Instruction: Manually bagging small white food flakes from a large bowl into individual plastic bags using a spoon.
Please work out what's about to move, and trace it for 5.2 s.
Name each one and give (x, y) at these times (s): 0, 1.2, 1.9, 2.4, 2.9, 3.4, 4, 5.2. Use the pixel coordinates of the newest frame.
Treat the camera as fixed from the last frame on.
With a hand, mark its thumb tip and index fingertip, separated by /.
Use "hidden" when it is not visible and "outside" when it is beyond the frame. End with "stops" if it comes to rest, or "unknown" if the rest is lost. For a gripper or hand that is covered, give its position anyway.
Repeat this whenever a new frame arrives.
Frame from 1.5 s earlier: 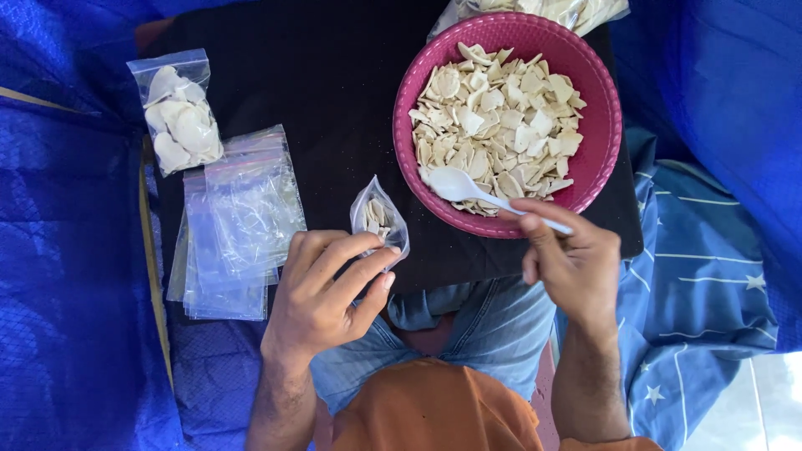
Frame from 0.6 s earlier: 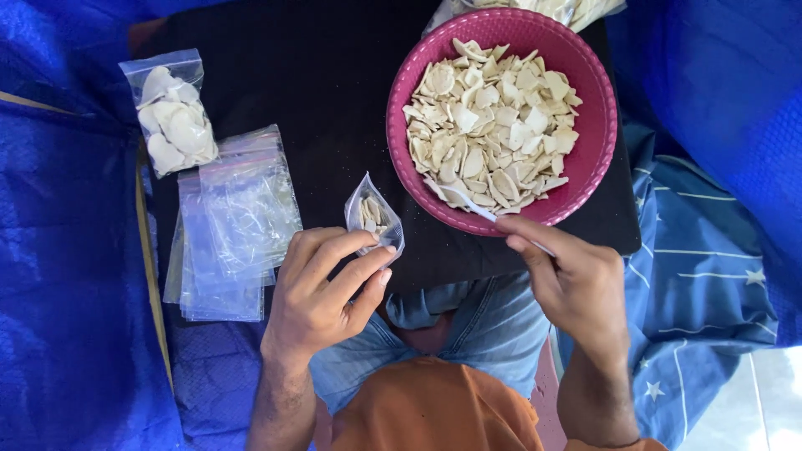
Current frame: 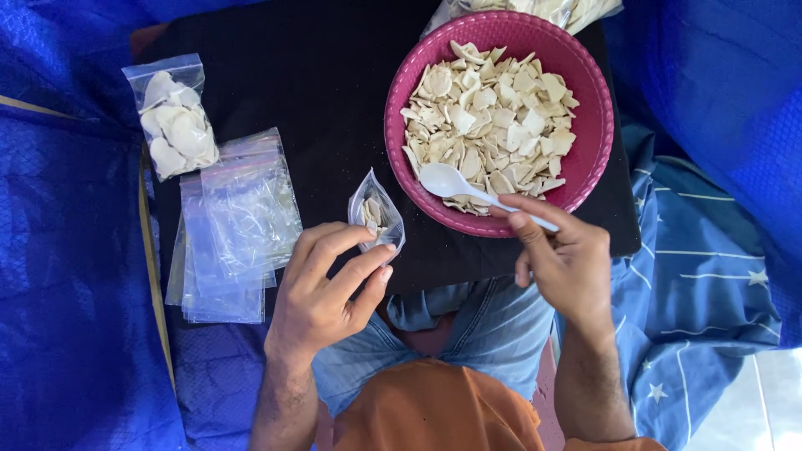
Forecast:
white plastic spoon: (484, 197) (485, 198) (492, 181) (483, 180) (462, 185) (482, 191) (494, 263) (465, 300)
small clear zip bag partly filled with flakes: (375, 215) (385, 214) (386, 216) (388, 216) (388, 216) (387, 214) (399, 222) (445, 287)
left hand: (387, 263)/(393, 252) (392, 256)/(401, 252) (394, 258)/(404, 252) (397, 259)/(407, 253) (393, 257)/(409, 251) (393, 257)/(407, 250) (416, 268)/(423, 264) (374, 259)/(368, 221)
right hand: (519, 214)/(504, 197) (537, 210)/(516, 198) (520, 204)/(505, 185) (512, 200)/(498, 184) (478, 213)/(463, 189) (522, 213)/(502, 193) (532, 293)/(521, 268) (494, 329)/(492, 310)

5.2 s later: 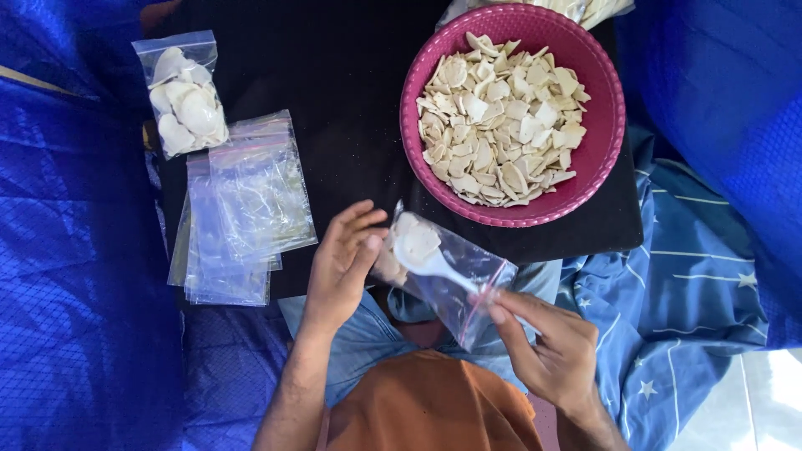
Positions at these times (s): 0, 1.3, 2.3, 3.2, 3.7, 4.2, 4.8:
white plastic spoon: (466, 284) (472, 289) (487, 296) (499, 293) (502, 295) (495, 299) (488, 302)
small clear zip bag partly filled with flakes: (446, 272) (448, 277) (442, 273) (449, 288) (447, 287) (450, 278) (456, 289)
left hand: (375, 243)/(369, 207) (406, 272)/(419, 248) (401, 274)/(420, 256) (408, 283)/(424, 272) (407, 283)/(425, 274) (387, 262)/(428, 258) (407, 290)/(424, 260)
right hand: (494, 313)/(493, 294) (498, 317)/(493, 297) (509, 327)/(509, 302) (523, 330)/(525, 308) (530, 330)/(530, 307) (530, 319)/(519, 300) (527, 333)/(516, 315)

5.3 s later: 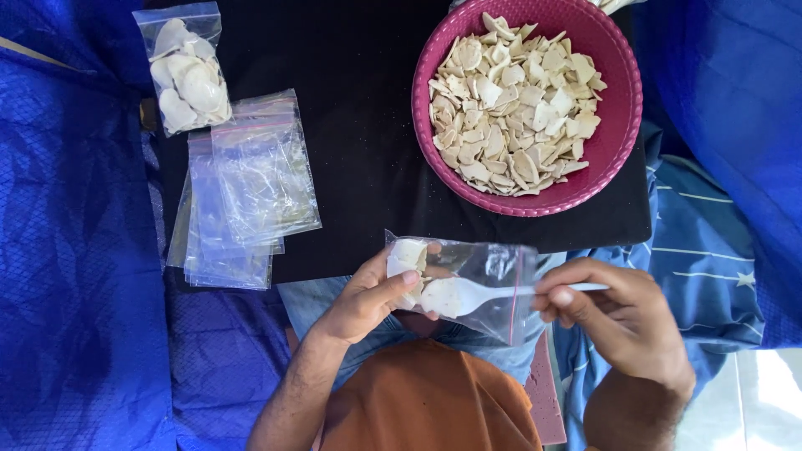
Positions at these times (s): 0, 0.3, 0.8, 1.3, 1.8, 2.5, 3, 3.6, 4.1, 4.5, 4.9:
white plastic spoon: (511, 292) (515, 308) (514, 310) (493, 269) (477, 242) (591, 237) (610, 199) (572, 205) (571, 195) (547, 191) (523, 189)
small clear zip bag partly filled with flakes: (461, 283) (462, 286) (459, 285) (449, 263) (433, 237) (392, 231) (402, 220) (392, 217) (393, 221) (395, 223) (407, 214)
left hand: (411, 281)/(434, 248) (421, 288)/(439, 250) (420, 296)/(437, 247) (403, 254)/(413, 217) (380, 224)/(349, 167) (425, 265)/(366, 162) (431, 255)/(398, 162) (426, 257)/(405, 237) (426, 262)/(406, 244) (426, 274)/(414, 239) (414, 252)/(423, 248)
right hand: (557, 297)/(541, 288) (559, 333)/(558, 336) (554, 343)/(552, 338) (518, 287)/(511, 272) (500, 263)/(485, 239) (623, 260)/(612, 249) (619, 218)/(627, 205) (576, 231)/(580, 219) (592, 207)/(590, 193) (567, 205)/(561, 191) (554, 202)/(544, 189)

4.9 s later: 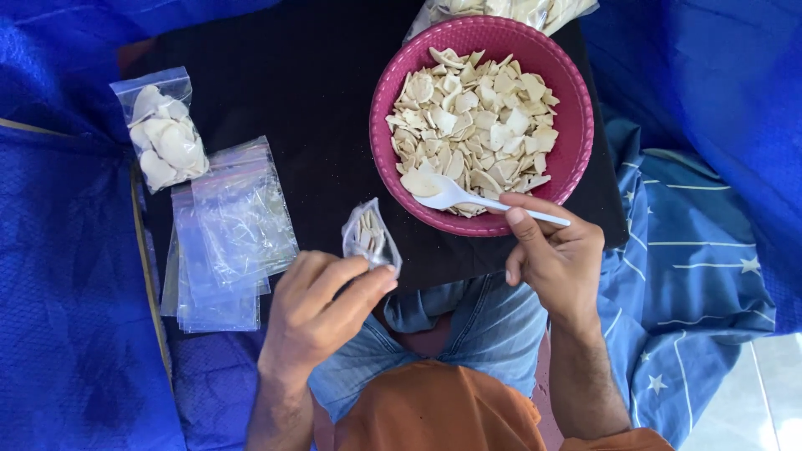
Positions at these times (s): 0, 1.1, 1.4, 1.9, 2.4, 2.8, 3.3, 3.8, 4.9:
white plastic spoon: (486, 203) (446, 255) (453, 259) (468, 283) (474, 277) (469, 280) (474, 293) (468, 307) (478, 310)
small clear zip bag partly filled with flakes: (371, 239) (419, 254) (433, 268) (423, 277) (424, 276) (428, 280) (442, 297) (444, 303) (444, 295)
left hand: (383, 275)/(388, 271) (454, 312)/(463, 305) (381, 274)/(350, 242) (376, 278)/(386, 244) (379, 280)/(382, 243) (385, 282)/(386, 245) (399, 297)/(417, 269) (401, 295)/(418, 260) (387, 286)/(413, 277)
right hand: (516, 213)/(507, 201) (463, 277)/(458, 257) (473, 277)/(465, 267) (491, 311)/(485, 293) (503, 293)/(495, 275) (498, 290)/(488, 276) (487, 314)/(491, 295) (500, 341)/(483, 329) (508, 345)/(495, 333)

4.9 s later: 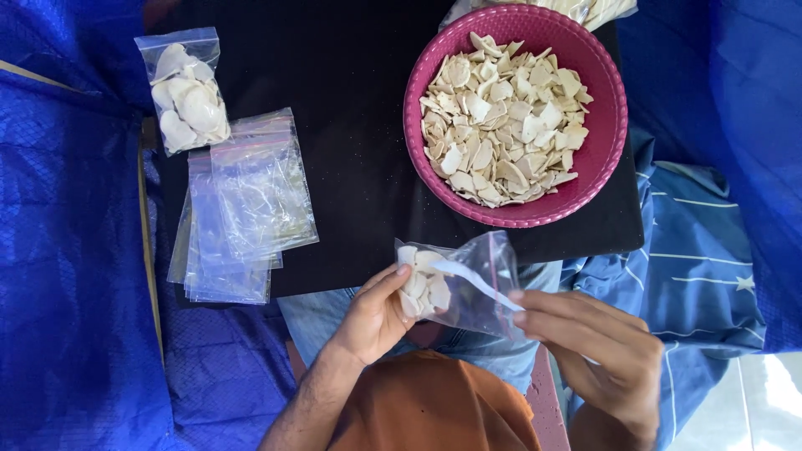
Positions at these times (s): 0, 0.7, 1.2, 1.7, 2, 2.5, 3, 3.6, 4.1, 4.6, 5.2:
white plastic spoon: (501, 299) (497, 299) (496, 286) (458, 245) (449, 277) (588, 199) (577, 195) (562, 198) (506, 248) (463, 262) (460, 250)
small clear zip bag partly filled with flakes: (459, 284) (456, 284) (451, 267) (432, 222) (429, 236) (429, 232) (437, 225) (437, 226) (446, 235) (435, 255) (427, 245)
left hand: (402, 272)/(428, 264) (404, 277)/(429, 258) (403, 271)/(421, 252) (402, 259)/(336, 181) (448, 281)/(422, 182) (470, 265)/(417, 168) (472, 264)/(426, 171) (472, 261)/(422, 168) (479, 272)/(440, 184) (446, 294)/(438, 225) (406, 273)/(398, 224)
right hand: (529, 336)/(520, 324) (527, 340)/(520, 325) (520, 308)/(515, 293) (470, 270)/(468, 250) (453, 300)/(450, 280) (598, 217)/(607, 204) (597, 204)/(604, 195) (595, 203)/(593, 194) (522, 261)/(529, 245) (479, 275)/(479, 260) (483, 250)/(478, 243)

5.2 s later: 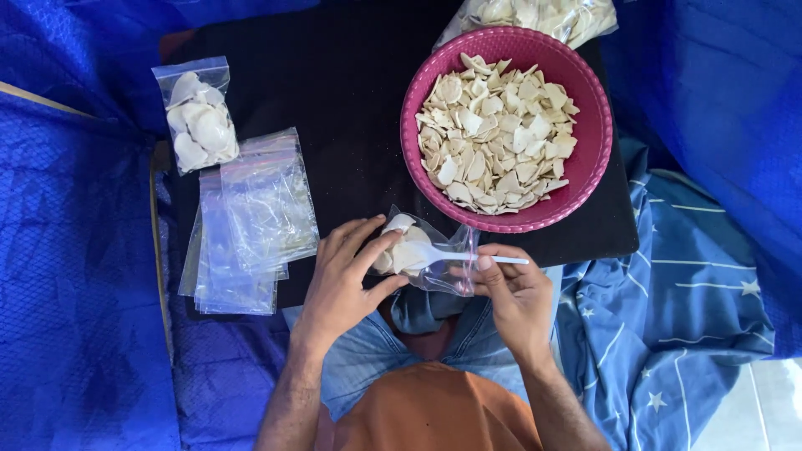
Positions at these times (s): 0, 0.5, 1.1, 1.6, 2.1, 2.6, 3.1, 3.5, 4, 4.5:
white plastic spoon: (459, 257) (466, 273) (491, 269) (509, 285) (498, 306) (515, 299) (488, 305) (483, 293) (483, 278) (476, 276)
small clear zip bag partly filled with flakes: (427, 253) (428, 267) (430, 261) (450, 273) (458, 285) (447, 282) (447, 285) (448, 283) (442, 277) (431, 267)
left hand: (409, 281)/(400, 234) (359, 278)/(377, 225) (376, 267)/(406, 250) (392, 279)/(420, 256) (400, 287)/(425, 261) (395, 276)/(414, 252) (394, 273)/(404, 243) (395, 275)/(416, 253) (389, 269)/(413, 252) (380, 257)/(393, 237)
right hand: (481, 256)/(476, 250) (491, 275)/(487, 264) (522, 278)/(523, 270) (529, 310)/(539, 303) (538, 341)/(527, 336) (540, 326)/(548, 309) (506, 331)/(516, 314) (503, 311)/(501, 294) (511, 292)/(497, 273) (498, 295)/(486, 277)

